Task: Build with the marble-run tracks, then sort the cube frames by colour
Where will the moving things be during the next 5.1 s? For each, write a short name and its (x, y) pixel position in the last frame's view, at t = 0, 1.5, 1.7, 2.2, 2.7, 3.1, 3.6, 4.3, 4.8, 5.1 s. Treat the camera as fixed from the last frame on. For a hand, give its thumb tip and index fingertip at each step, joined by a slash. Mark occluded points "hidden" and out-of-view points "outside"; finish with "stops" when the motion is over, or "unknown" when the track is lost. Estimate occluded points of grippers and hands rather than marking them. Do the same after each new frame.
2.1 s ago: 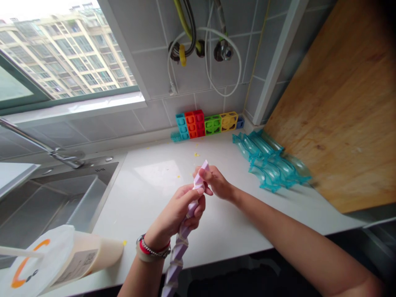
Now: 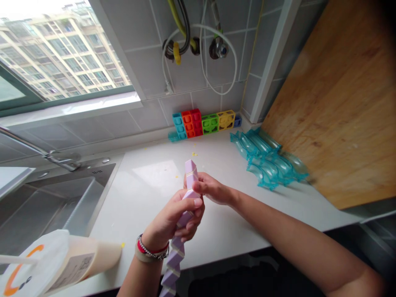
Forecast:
lilac twist snake puzzle: (179, 232) (188, 221) (188, 222) (187, 225) (187, 223) (189, 220) (185, 217) (190, 216) (192, 218) (193, 211)
left hand: (201, 202)/(196, 216) (196, 180)/(203, 200) (197, 180)/(202, 200) (206, 186)/(203, 204) (205, 189)/(205, 207) (199, 181)/(205, 195) (190, 176)/(201, 195) (208, 192)/(205, 206) (206, 209)/(206, 223) (200, 185)/(209, 197)
right hand: (193, 183)/(192, 193) (189, 174)/(199, 180) (188, 173)/(200, 182) (188, 169)/(203, 180) (197, 159)/(195, 181) (199, 158)/(202, 179) (191, 170)/(195, 183) (189, 173)/(201, 182) (193, 172)/(197, 190) (202, 157)/(205, 177)

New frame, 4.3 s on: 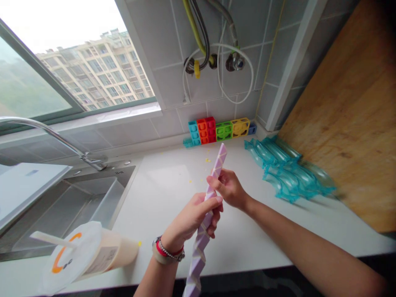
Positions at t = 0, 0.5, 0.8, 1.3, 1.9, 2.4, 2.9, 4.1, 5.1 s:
lilac twist snake puzzle: (206, 220) (209, 222) (210, 215) (208, 214) (206, 210) (209, 210) (211, 213) (205, 203) (213, 204)
left hand: (224, 198)/(221, 211) (224, 214)/(223, 229) (217, 190)/(225, 203) (212, 184)/(222, 203) (203, 180)/(223, 205) (221, 194)/(221, 210) (213, 199)/(223, 215) (203, 184)/(219, 207) (217, 193)/(223, 208)
right hand: (206, 178)/(216, 187) (211, 177)/(213, 195) (220, 163)/(221, 183) (209, 173)/(216, 189) (205, 185)/(212, 197) (213, 172)/(219, 189) (218, 168)/(219, 195) (210, 181)/(213, 186) (218, 166)/(220, 190)

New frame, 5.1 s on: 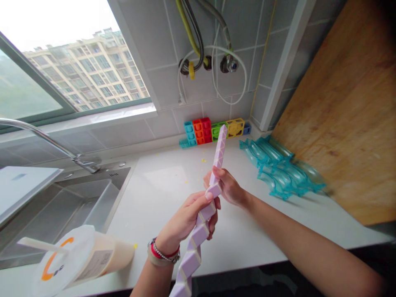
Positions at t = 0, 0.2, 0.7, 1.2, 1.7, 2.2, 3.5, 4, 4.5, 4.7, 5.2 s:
lilac twist snake puzzle: (209, 203) (209, 203) (211, 204) (206, 195) (207, 188) (209, 186) (209, 184) (216, 174) (213, 175) (213, 178) (215, 188)
left hand: (212, 192)/(219, 207) (207, 192)/(220, 208) (208, 195)/(221, 211) (205, 184)/(216, 200) (202, 183)/(218, 205) (212, 186)/(215, 199) (204, 182)/(217, 200) (204, 183)/(220, 202) (210, 186)/(218, 200) (219, 199)/(220, 206) (219, 210)/(230, 222)
right hand: (213, 166)/(216, 189) (214, 165)/(219, 191) (215, 167)/(217, 193) (206, 170)/(214, 186) (203, 180)/(212, 185) (204, 175)/(210, 192) (206, 174)/(213, 189) (202, 186)/(212, 189) (201, 180)/(211, 194) (203, 179)/(212, 193) (209, 184)/(216, 200)

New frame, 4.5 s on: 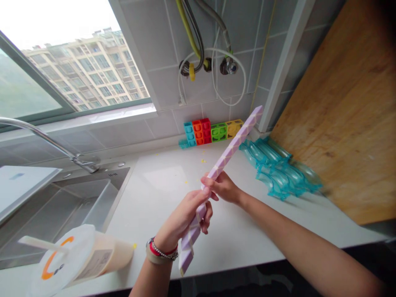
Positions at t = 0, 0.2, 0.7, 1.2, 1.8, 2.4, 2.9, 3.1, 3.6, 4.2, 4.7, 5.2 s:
lilac twist snake puzzle: (213, 176) (212, 178) (214, 188) (213, 182) (217, 170) (221, 167) (224, 159) (224, 161) (218, 168) (225, 155) (242, 143) (237, 142)
left hand: (210, 187)/(217, 200) (218, 199)/(220, 206) (218, 210)/(229, 222) (213, 193)/(221, 204) (204, 187)/(219, 208) (200, 183)/(216, 204) (212, 192)/(214, 201) (211, 192)/(216, 202) (209, 187)/(216, 199) (202, 181)/(209, 195) (203, 183)/(204, 205) (207, 187)/(205, 197)
right hand: (200, 180)/(210, 194) (202, 179)/(211, 194) (209, 184)/(216, 200) (210, 169)/(215, 191) (205, 179)/(212, 186) (201, 181)/(208, 192) (204, 176)/(213, 191) (205, 177)/(216, 189) (211, 168)/(219, 186) (201, 181)/(210, 189) (198, 192)/(210, 190) (202, 176)/(211, 186)

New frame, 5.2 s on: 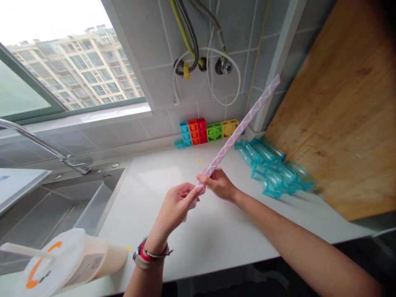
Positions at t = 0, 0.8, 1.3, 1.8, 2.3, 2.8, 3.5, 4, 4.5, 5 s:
lilac twist snake puzzle: (232, 141) (226, 153) (222, 153) (246, 145) (229, 148) (221, 154) (217, 152) (255, 136) (249, 140) (222, 153)
left hand: (203, 187)/(201, 197) (200, 185)/(200, 183) (198, 183)/(200, 193) (198, 184)/(191, 176) (198, 188)/(191, 180) (207, 196)/(197, 185) (194, 183)/(198, 192) (190, 178)/(191, 184) (196, 183)/(194, 191) (191, 184)/(196, 198)
right hand: (197, 176)/(206, 186) (199, 171)/(209, 183) (198, 174)/(207, 185) (195, 181)/(200, 184) (199, 179)/(203, 186) (204, 171)/(209, 176) (196, 179)/(203, 185) (195, 180)/(202, 181) (197, 175)/(198, 178) (204, 175)/(202, 179)

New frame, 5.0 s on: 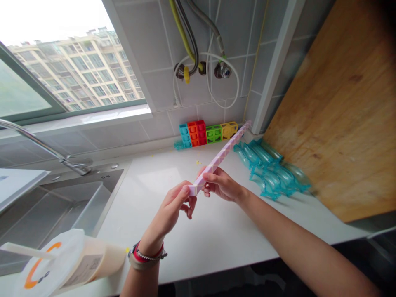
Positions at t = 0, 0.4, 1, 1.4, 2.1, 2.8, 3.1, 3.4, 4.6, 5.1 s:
lilac twist snake puzzle: (221, 155) (220, 154) (252, 145) (261, 147) (230, 165) (216, 160) (212, 161) (216, 157) (192, 236) (192, 228)
left hand: (190, 186)/(195, 199) (191, 183)/(197, 197) (184, 178)/(191, 192) (194, 184)/(191, 185) (183, 201)/(185, 205) (190, 203)/(185, 203) (191, 204)/(185, 206) (191, 201)/(186, 204) outside/(182, 274) (194, 235)/(193, 221)
right hand: (203, 177)/(200, 181) (197, 181)/(199, 187) (191, 187)/(194, 184) (193, 182)/(195, 178) (195, 196)/(188, 186) (188, 192)/(193, 189) (188, 194)/(192, 181) (190, 195)/(193, 180) (194, 181)/(198, 174) (195, 178)/(198, 171)

